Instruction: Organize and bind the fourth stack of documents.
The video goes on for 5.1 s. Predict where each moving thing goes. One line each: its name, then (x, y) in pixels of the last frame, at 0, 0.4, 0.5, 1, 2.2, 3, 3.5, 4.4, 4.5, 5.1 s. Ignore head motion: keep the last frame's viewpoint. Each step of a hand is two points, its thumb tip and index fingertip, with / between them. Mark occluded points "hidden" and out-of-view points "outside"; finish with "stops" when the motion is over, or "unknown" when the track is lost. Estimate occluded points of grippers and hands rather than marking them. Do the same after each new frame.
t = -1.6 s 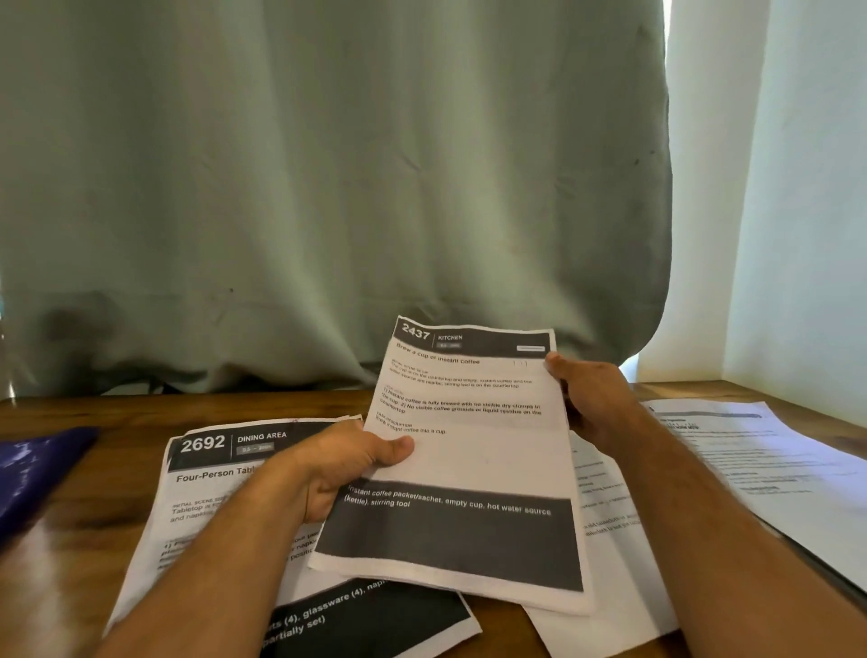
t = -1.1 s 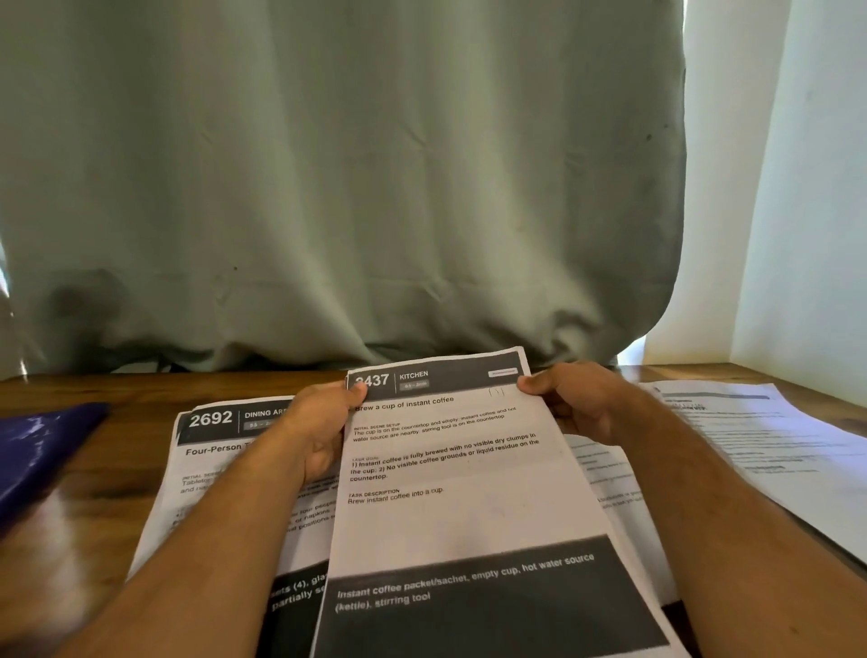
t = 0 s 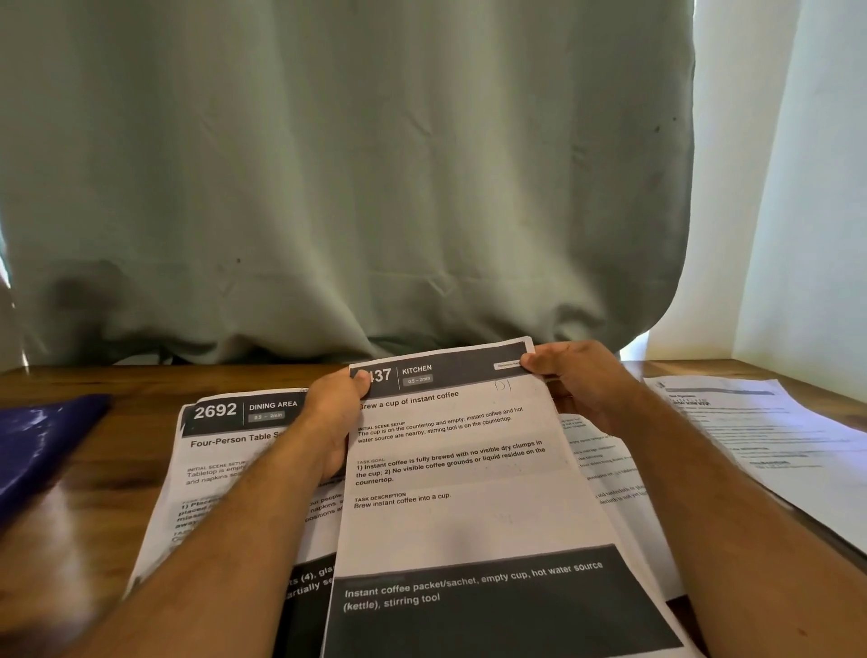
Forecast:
2437 Kitchen paper stack: (467, 488) (483, 503) (487, 500) (506, 502) (517, 502) (522, 502) (522, 503) (524, 502) (523, 504) (531, 500)
blue and silver stapler: hidden hidden hidden hidden (639, 418) (585, 399) (574, 395) (584, 378) (608, 375) (606, 422)
left hand: (367, 373)/(380, 381) (390, 378)/(397, 378) (394, 376)/(397, 359) (528, 368)/(550, 351) (528, 383)/(553, 375) (526, 388)/(553, 375) (529, 397)/(557, 381) (534, 379)/(545, 371) (535, 379)/(545, 372) (578, 382)/(578, 383)
right hand: (524, 361)/(519, 368) (550, 382)/(546, 388) (551, 383)/(548, 388) (556, 381)/(550, 385) (622, 401)/(645, 393) (550, 415)/(566, 400) (545, 407)/(552, 391) (560, 384)/(571, 379) (585, 382)/(598, 379) (600, 428)/(613, 412)

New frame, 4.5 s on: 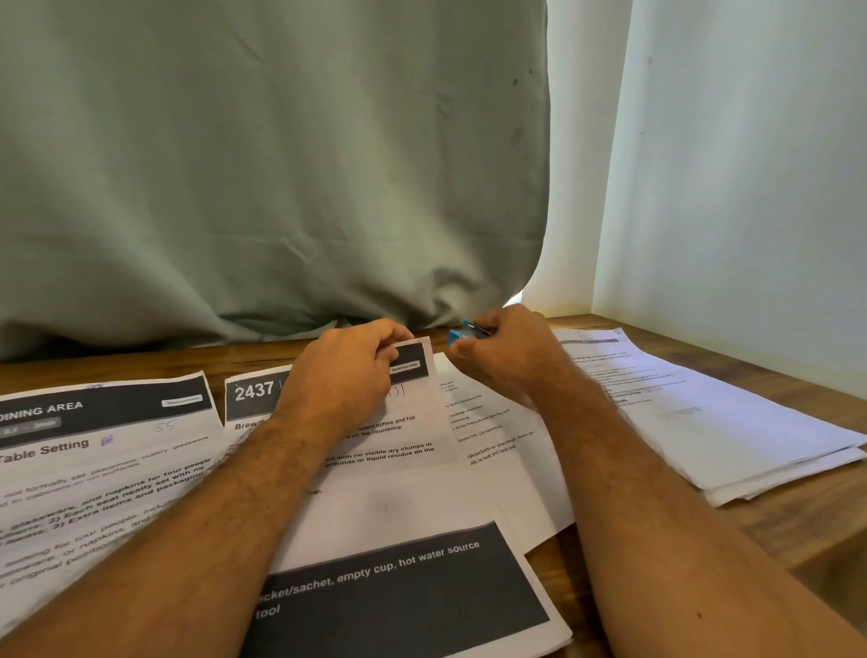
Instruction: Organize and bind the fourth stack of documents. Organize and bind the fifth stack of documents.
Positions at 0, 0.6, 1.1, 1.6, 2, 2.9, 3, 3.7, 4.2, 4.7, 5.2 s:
2437 Kitchen paper stack: (379, 482) hidden hidden (345, 442) (366, 381) (514, 282) (582, 303) (656, 399) (583, 406) stops
blue and silver stapler: (470, 332) (475, 381) (482, 384) (492, 387) (502, 391) (502, 391) (502, 391) (502, 391) (502, 391) hidden hidden
white tablecloth instruction sheet: (494, 441) (494, 441) (494, 441) (494, 441) (494, 441) (494, 441) (494, 441) (494, 441) (494, 441) (494, 441) (397, 454)
left hand: (396, 343)/(408, 335) (435, 342)/(437, 343) (392, 292)/(396, 298) (380, 286)/(390, 296) (297, 279)/(243, 253) (385, 302)/(420, 321) (413, 329)/(441, 339) (468, 418)/(465, 407) (370, 397)/(303, 351) (356, 407)/(310, 367) (349, 375)/(324, 336)
right hand: (450, 343)/(465, 339) (470, 388)/(483, 371) (407, 328)/(412, 366) (407, 366)/(405, 373) (457, 323)/(451, 331) (587, 333)/(580, 332) (631, 324)/(622, 321) (670, 380)/(670, 366) (473, 358)/(474, 356) (471, 365)/(475, 357) (426, 366)/(416, 330)

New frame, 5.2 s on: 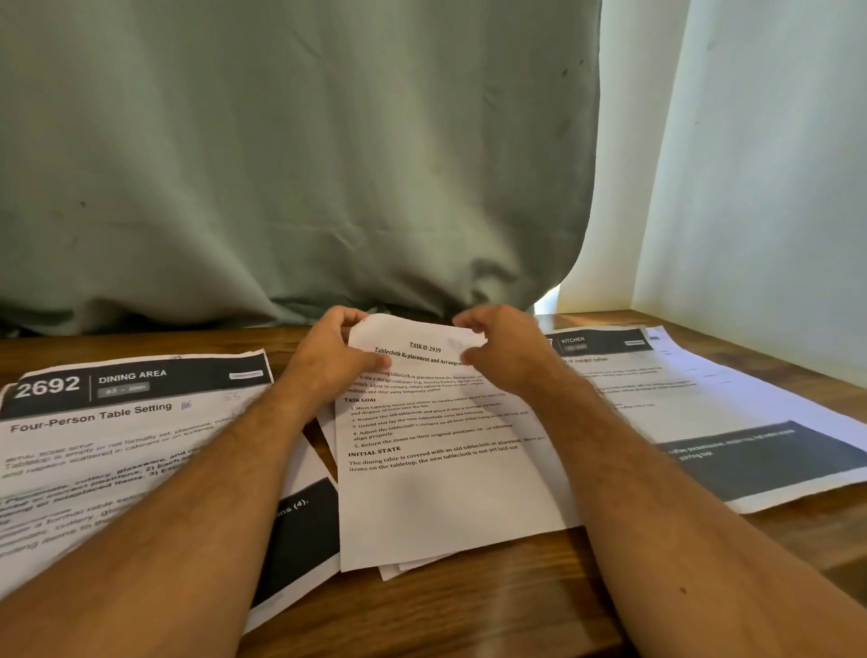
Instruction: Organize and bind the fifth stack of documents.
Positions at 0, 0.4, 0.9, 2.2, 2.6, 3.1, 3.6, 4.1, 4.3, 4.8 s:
2692 Dining Area sheet: (149, 468) (149, 468) (149, 468) (149, 468) (149, 468) (149, 468) (149, 468) (149, 468) (97, 521) (93, 542)
white tablecloth instruction sheet: (440, 434) (433, 436) (434, 434) (415, 427) (442, 453) (441, 445) (405, 433) stops
left hand: (392, 360)/(370, 322) (380, 332)/(392, 326) (401, 362)/(398, 338) (341, 308)/(363, 322) (375, 369)/(346, 356) (380, 343)/(370, 339) (264, 291)/(264, 293) (170, 421)/(157, 304) (160, 372)/(165, 313) (114, 416)/(63, 388)
right hand: (465, 354)/(456, 320) (415, 358)/(411, 326) (412, 356)/(419, 350) (410, 351)/(398, 333) (426, 387)/(420, 386) (427, 366)/(414, 345) (402, 366)/(389, 349) (200, 404)/(181, 322) (170, 398)/(159, 340) (201, 441)/(170, 441)

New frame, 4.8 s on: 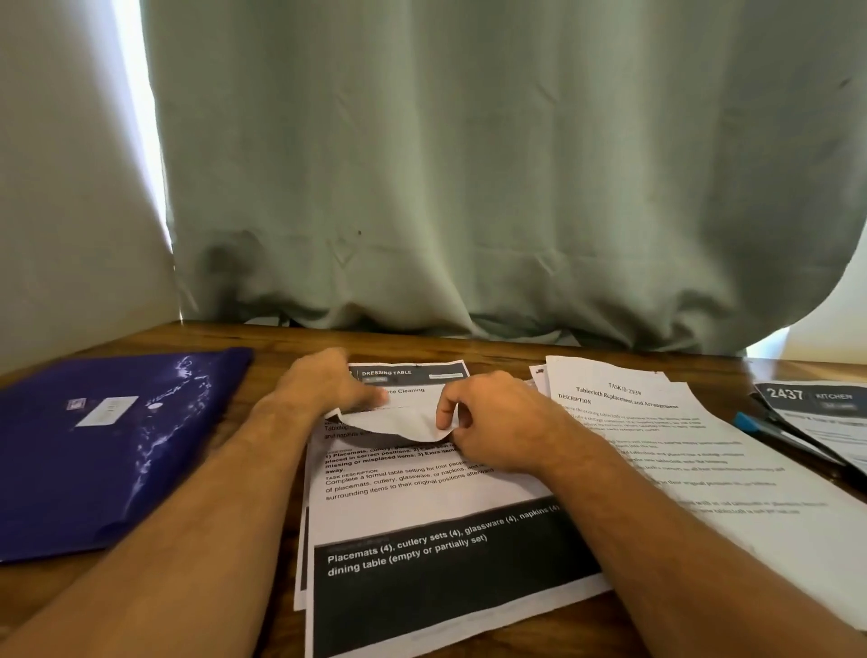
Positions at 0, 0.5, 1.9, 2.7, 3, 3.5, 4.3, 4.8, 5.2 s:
3638 Dressing Table sheet: (406, 383) (402, 367) (379, 303) (529, 139) (592, 348) (616, 446) (651, 507) stops
2692 Dining Area sheet: (427, 495) (424, 481) (429, 448) (495, 447) stops
white tablecloth instruction sheet: (691, 468) (691, 468) (691, 468) (691, 468) (691, 468) (691, 468) (635, 393) hidden hidden
left hand: (387, 399)/(349, 371) (367, 348)/(354, 337) (304, 201)/(299, 206) outside (500, 285)/(504, 279) (543, 373)/(542, 352) (583, 402)/(564, 362) (566, 388)/(586, 379) (558, 386)/(558, 371)
right hand: (459, 433)/(439, 428) (455, 413)/(440, 407) (415, 445)/(421, 399) (682, 227)/(699, 204) (693, 294)/(719, 274) (653, 371)/(660, 316) (665, 442)/(648, 426) (663, 431)/(649, 417) (660, 427)/(646, 417)

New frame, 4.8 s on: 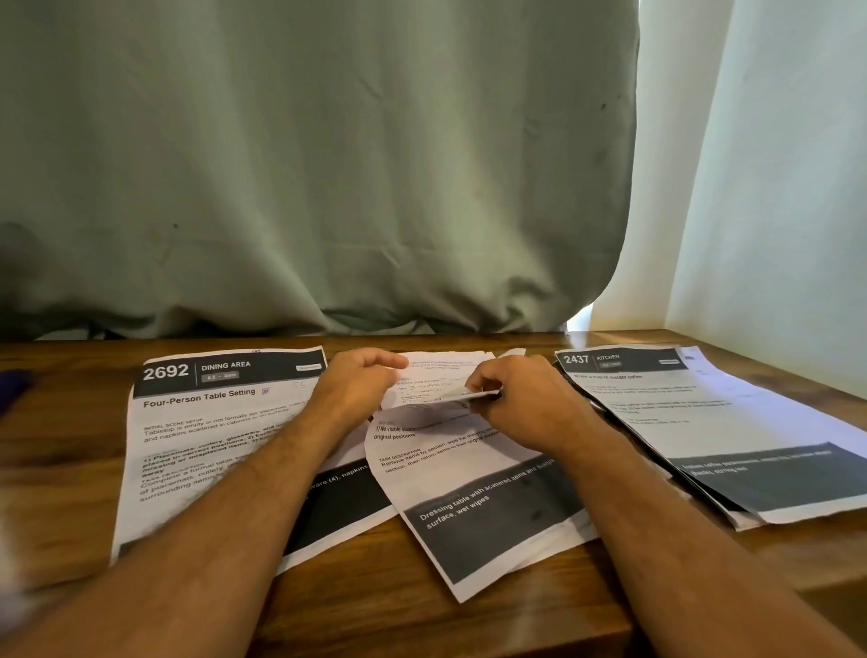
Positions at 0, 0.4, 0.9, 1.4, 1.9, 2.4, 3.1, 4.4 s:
3638 Dressing Table sheet: (471, 468) (470, 467) (467, 464) (471, 462) (476, 471) (473, 458) (478, 433) (376, 439)
sheet with photos and QR code: hidden hidden hidden hidden (435, 358) (405, 318) (291, 183) (276, 509)
left hand: (393, 375)/(412, 364) (389, 373)/(389, 359) (414, 377)/(410, 373) (416, 374)/(419, 372) (420, 382)/(422, 353) (341, 270)/(349, 263) (111, 70)/(131, 66) (318, 345)/(320, 335)
right hand: (473, 403)/(462, 392) (469, 400)/(459, 393) (463, 382)/(457, 338) (456, 374)/(448, 322) (457, 377)/(450, 362) (464, 372)/(455, 351) (506, 291)/(493, 280) (353, 322)/(355, 313)

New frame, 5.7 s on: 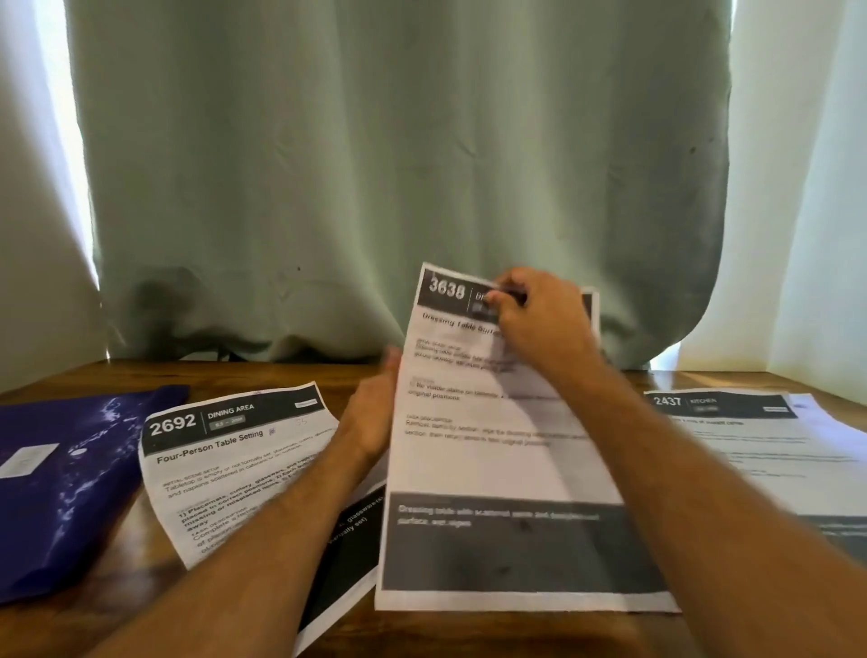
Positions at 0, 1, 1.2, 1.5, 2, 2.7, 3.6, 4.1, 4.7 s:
3638 Dressing Table sheet: (504, 441) (576, 487) (577, 489) (578, 488) (569, 489) (566, 486) (603, 460) (589, 395) (527, 462)
question sheet with handwritten notes: hidden hidden (546, 363) (546, 363) (548, 365) (523, 370) (452, 226) (442, 394) (452, 494)
white tablecloth instruction sheet: hidden (524, 392) (524, 392) (493, 409) hidden hidden hidden hidden hidden
left hand: (413, 365)/(437, 401) (484, 392)/(470, 359) (489, 389)/(486, 366) (499, 393)/(502, 379) (507, 392)/(501, 388) (473, 368)/(476, 371) (359, 149)/(378, 150) (398, 282)/(419, 282) (444, 363)/(468, 365)
right hand: (497, 284)/(493, 292) (575, 428)/(570, 425) (579, 425)/(563, 399) (569, 418)/(555, 355) (553, 410)/(538, 359) (556, 406)/(546, 395) (655, 341)/(647, 331) (599, 220)/(586, 229) (503, 350)/(500, 335)

